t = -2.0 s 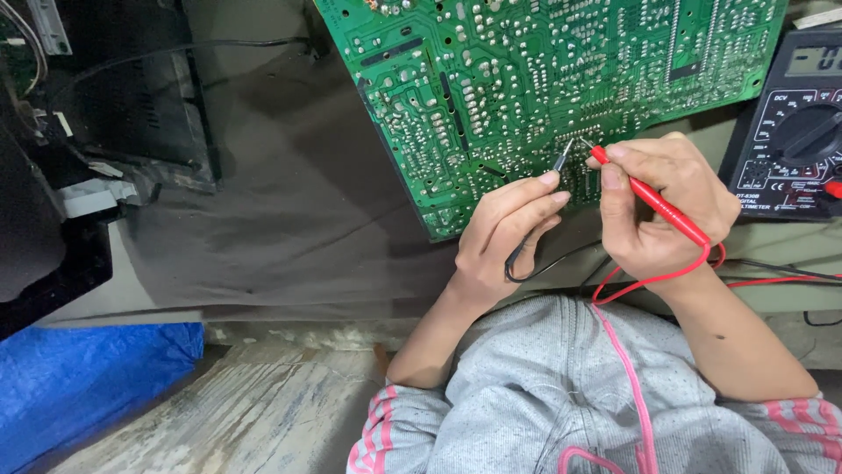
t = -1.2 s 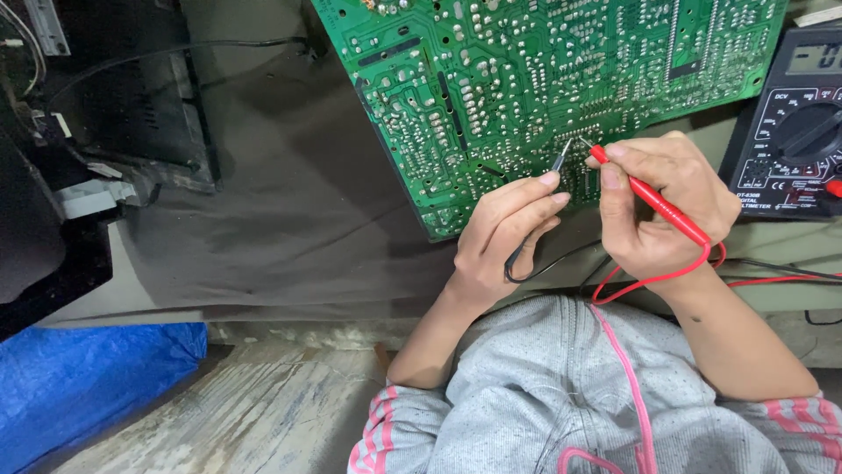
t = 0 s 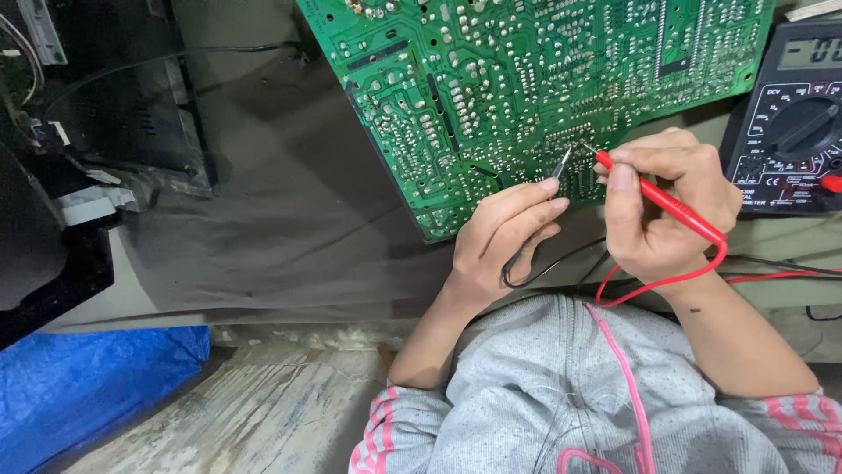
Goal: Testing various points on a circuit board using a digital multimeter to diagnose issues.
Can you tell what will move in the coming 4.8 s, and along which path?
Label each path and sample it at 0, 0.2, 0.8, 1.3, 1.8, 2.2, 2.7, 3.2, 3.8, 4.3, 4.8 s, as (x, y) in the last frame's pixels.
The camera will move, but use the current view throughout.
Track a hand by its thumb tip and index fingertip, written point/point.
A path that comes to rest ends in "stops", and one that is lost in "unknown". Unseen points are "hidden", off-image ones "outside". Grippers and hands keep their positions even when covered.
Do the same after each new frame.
large green circuit board: (534, 59) (534, 59) (534, 59) (534, 59) (534, 59) (534, 59) (534, 59) (540, 54) (546, 57) (560, 123) (533, 182)
red multimeter probe: (660, 198) (659, 198) (651, 197) (631, 212) (624, 219) (679, 234) (683, 258) (734, 260) (750, 263) outside outside
black multimeter probe: (541, 203) (542, 202) (541, 202) (542, 204) (555, 204) (537, 236) (646, 282) (733, 270) (751, 271) outside outside
left hand: (549, 223)/(557, 202) (551, 217)/(560, 201) (547, 221)/(561, 202) (550, 220)/(561, 202) (572, 215)/(577, 202) (560, 247)/(562, 228) (522, 291)/(560, 280) (331, 141)/(335, 97) (317, 79)/(340, 136) (280, 132)/(305, 204) unknown
right hand: (625, 160)/(629, 163) (620, 159)/(625, 163) (611, 160)/(615, 159) (598, 182)/(601, 171) (596, 191)/(597, 173) (640, 215)/(618, 192) (623, 237)/(621, 228) (698, 221)/(685, 215) (718, 226)/(702, 220) outside outside

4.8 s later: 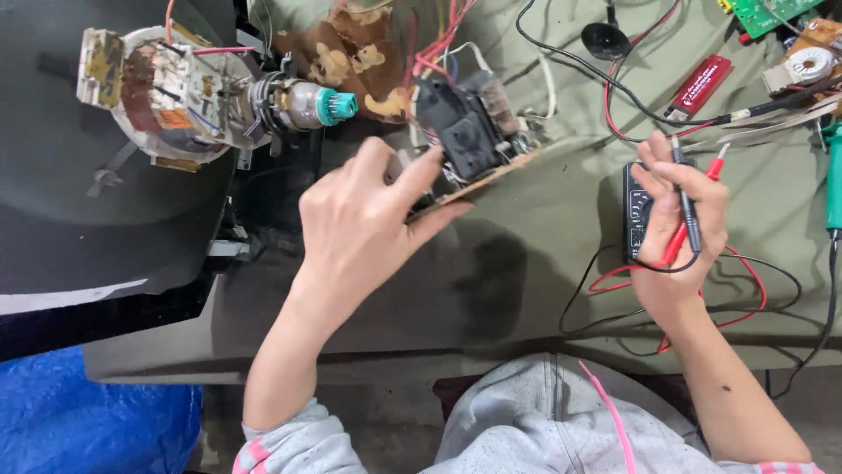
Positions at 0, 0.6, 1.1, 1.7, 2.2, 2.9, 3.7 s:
large green circuit board: (474, 151) (429, 196) (518, 113) (578, 84) (538, 154) (496, 180) (509, 187)
red multimeter probe: (689, 217) (701, 290) (708, 203) (699, 208) (610, 226) (594, 230) (604, 219)
black multimeter probe: (688, 208) (683, 294) (683, 204) (699, 211) (616, 216) (593, 224) (603, 222)
left hand: (468, 196)/(429, 154) (563, 198)/(561, 194) (531, 290)/(559, 244) (394, 179)/(392, 179) (364, 228)/(372, 233) (361, 226)/(352, 261) (366, 231)/(366, 258)
right hand: (671, 193)/(660, 171) (655, 289)/(647, 251) (656, 198)/(669, 177) (679, 174)/(687, 176) (593, 204)/(595, 208) (570, 203)/(581, 214) (585, 197)/(596, 210)

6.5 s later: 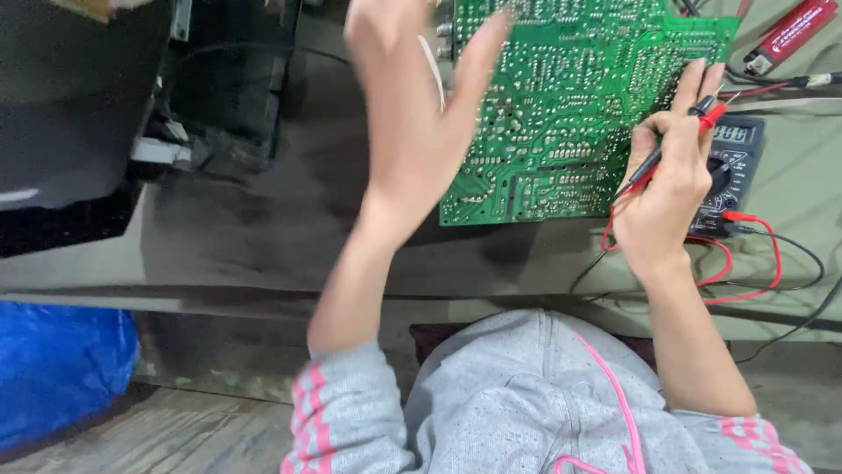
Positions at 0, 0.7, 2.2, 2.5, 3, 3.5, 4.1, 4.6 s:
large green circuit board: (572, 92) (507, 101) (534, 93) stops
red multimeter probe: (678, 149) (577, 209) (582, 216) (533, 254) (560, 262) (536, 225) (523, 223) (524, 221)
black multimeter probe: (668, 145) (569, 208) (574, 212) (510, 275) (403, 233) (423, 228) (445, 221) (448, 214)
left hand: (498, 11)/outside (420, 95)/(416, 41) unknown
right hand: (651, 126)/(645, 139) (554, 198)/(548, 197) (562, 202)/(560, 189) (503, 258)/(491, 222) (525, 245)/(518, 213) (522, 199)/(533, 211) (515, 194)/(524, 217) (520, 186)/(526, 218)

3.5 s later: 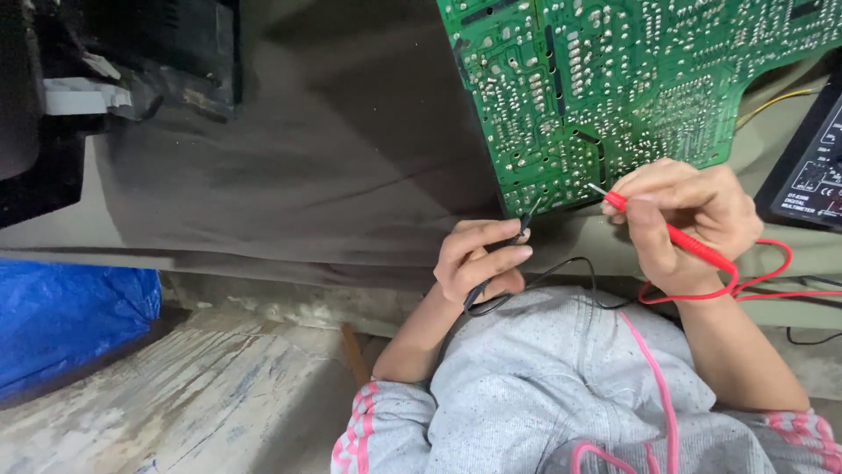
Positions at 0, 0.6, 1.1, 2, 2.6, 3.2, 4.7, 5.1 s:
red multimeter probe: (667, 232) (641, 227) (643, 225) (635, 209) (633, 228) (638, 238) (667, 214) (657, 214)
black multimeter probe: (497, 263) (523, 243) (525, 233) (533, 226) (540, 225) (551, 231) (528, 233) (529, 228)
left hand: (517, 283)/(521, 246) (547, 240)/(553, 228) (548, 229)/(552, 213) (554, 228)/(563, 206) (565, 231)/(571, 205) (574, 238)/(578, 211) (551, 231)/(555, 211) (554, 228)/(557, 207)
right hand: (640, 196)/(657, 207) (622, 186)/(640, 214) (627, 170)/(644, 217) (626, 152)/(631, 203) (622, 155)/(628, 214) (627, 157)/(635, 211) (609, 190)/(627, 200) (611, 188)/(633, 199)

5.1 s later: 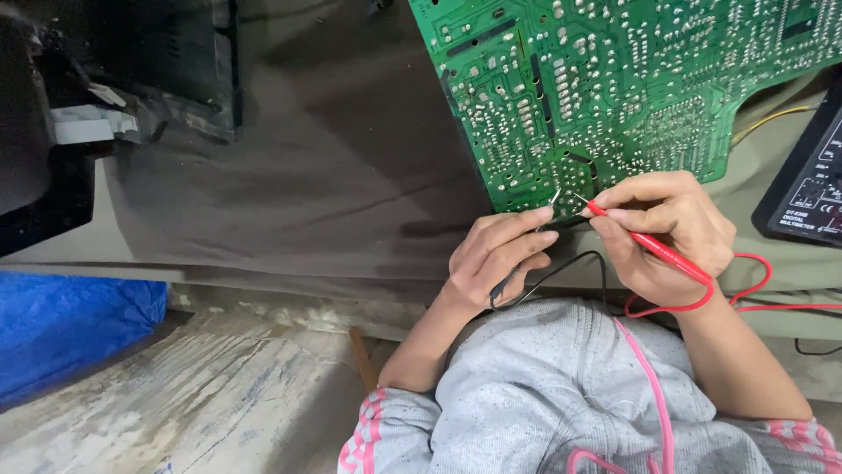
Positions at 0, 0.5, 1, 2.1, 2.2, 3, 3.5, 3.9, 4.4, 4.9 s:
red multimeter probe: (647, 241) (641, 243) (641, 244) (622, 246) (619, 246) stops
right hand: (601, 214)/(623, 225) (590, 220)/(613, 227) (594, 218)/(617, 227) (570, 220)/(597, 224) (569, 218)/(599, 221) (575, 206)/(611, 233) (573, 207)/(608, 231) (575, 206)/(612, 232) (577, 206)/(610, 227) (577, 206)/(607, 226)

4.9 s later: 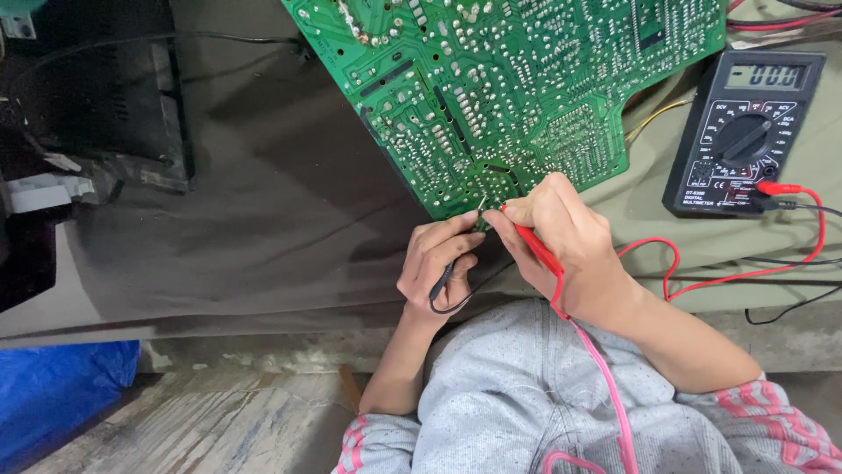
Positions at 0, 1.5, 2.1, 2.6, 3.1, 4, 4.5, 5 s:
red multimeter probe: (534, 241) (598, 229) (576, 237) (569, 240) (574, 243) (574, 231) stops
black multimeter probe: (454, 261) (451, 278) (460, 266) (460, 267) (463, 267) stops
left hand: (467, 260)/(473, 239) (470, 271)/(475, 255) (483, 265)/(484, 250) (485, 263)/(485, 246) (487, 260)/(485, 247) (491, 264)/(491, 245) (487, 260)/(490, 245) (485, 257)/(490, 246)
right hand: (497, 210)/(524, 224) (555, 200)/(549, 217) (529, 223)/(545, 226) (522, 224)/(536, 227) (527, 226)/(538, 230) (532, 214)/(542, 216) (537, 210)/(541, 215) (540, 210)/(544, 215)

